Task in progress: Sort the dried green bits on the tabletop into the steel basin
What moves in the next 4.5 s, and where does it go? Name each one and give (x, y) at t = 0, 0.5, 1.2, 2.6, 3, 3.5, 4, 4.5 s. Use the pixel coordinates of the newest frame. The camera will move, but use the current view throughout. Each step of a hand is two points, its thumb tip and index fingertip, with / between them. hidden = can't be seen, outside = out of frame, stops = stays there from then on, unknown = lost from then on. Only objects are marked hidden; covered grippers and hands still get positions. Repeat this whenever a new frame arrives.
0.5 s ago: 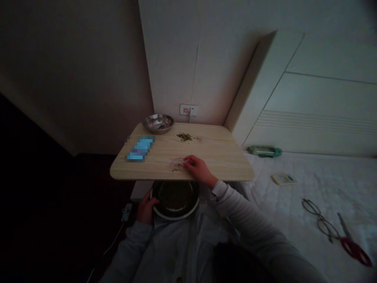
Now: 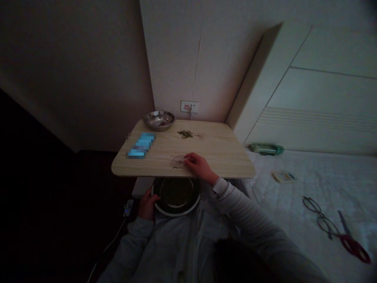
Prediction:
clear plastic scraper: (178, 162) (178, 163) (176, 171) (184, 163) stops
right hand: (185, 162)/(185, 159) (185, 164)/(184, 161) (184, 170)/(182, 166) (191, 163)/(189, 160) stops

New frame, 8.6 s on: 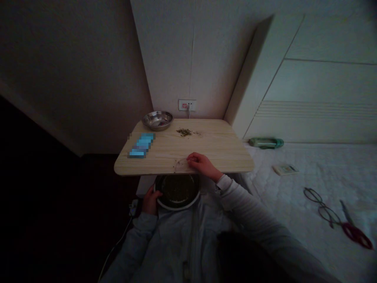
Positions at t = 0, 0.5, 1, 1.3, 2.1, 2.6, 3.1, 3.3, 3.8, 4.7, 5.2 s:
clear plastic scraper: (181, 164) (182, 163) (180, 163) (181, 162) (186, 156) (185, 159) (185, 161) (184, 161) stops
right hand: (189, 163)/(187, 161) (189, 163)/(187, 161) (187, 161)/(186, 159) (188, 161)/(186, 159) (194, 155)/(193, 153) (192, 158)/(191, 156) (192, 159)/(190, 157) (191, 160)/(189, 158) (192, 160)/(190, 158) (189, 162)/(187, 160) (189, 162)/(187, 159)

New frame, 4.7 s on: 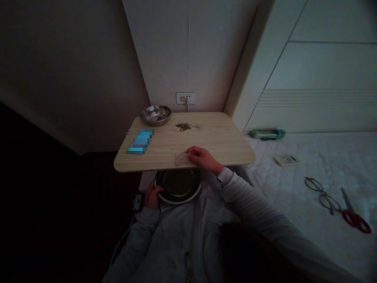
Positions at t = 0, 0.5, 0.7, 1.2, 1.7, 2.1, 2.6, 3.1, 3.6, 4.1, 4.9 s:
clear plastic scraper: (181, 158) (182, 158) (182, 158) (182, 157) (183, 159) (190, 153) (189, 155) (185, 157) (183, 161) (183, 161) (177, 154)
right hand: (189, 157)/(186, 154) (189, 156)/(187, 154) (189, 156)/(187, 153) (190, 156)/(188, 153) (189, 158)/(188, 156) (196, 151)/(195, 150) (197, 153)/(195, 151) (192, 156)/(190, 154) (190, 158)/(188, 156) (191, 160)/(188, 157) (184, 153)/(182, 151)

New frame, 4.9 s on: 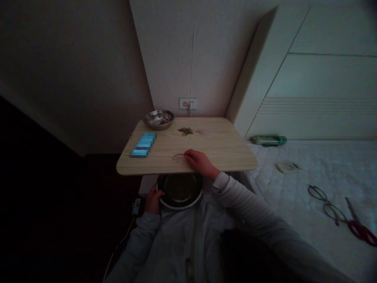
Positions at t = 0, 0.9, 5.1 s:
clear plastic scraper: (179, 158) (192, 147) (180, 137)
pile of dried green bits: (186, 130) (186, 130) (181, 137)
right hand: (186, 157)/(184, 156) (197, 148)/(199, 147) (191, 141)/(183, 138)

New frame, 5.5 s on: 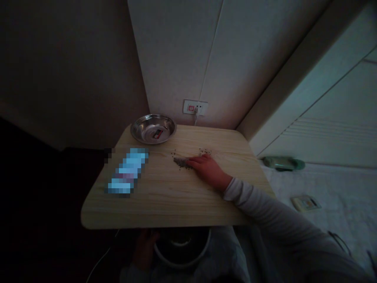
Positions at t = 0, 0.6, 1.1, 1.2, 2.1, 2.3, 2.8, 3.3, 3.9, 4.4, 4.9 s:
clear plastic scraper: (181, 161) (182, 170) (181, 178) (181, 180) (173, 149) (166, 157) (159, 186) (169, 195) (153, 212) (174, 218) (213, 186)
steel basin of green bits: (182, 245) (182, 244) (182, 243) (181, 244) (181, 244) (181, 245) (172, 246) (170, 245) (171, 240) hidden hidden
pile of dried green bits: (183, 164) (183, 174) (183, 183) (183, 185) (190, 187) stops
left hand: (158, 230)/(161, 224) (158, 236)/(161, 219) (159, 238)/(160, 218) (159, 239)/(159, 218) (157, 237)/(157, 219) (158, 238)/(159, 219) (148, 241)/(150, 220) (144, 242)/(147, 220) (147, 246)/(151, 225) unknown
right hand: (196, 168)/(185, 163) (196, 178)/(185, 172) (197, 187)/(185, 180) (198, 189)/(185, 182) (185, 154)/(178, 147) (181, 165)/(171, 159) (176, 187)/(164, 186) (186, 191)/(173, 194) (170, 207)/(158, 208) (190, 217)/(178, 215) (219, 189)/(212, 179)

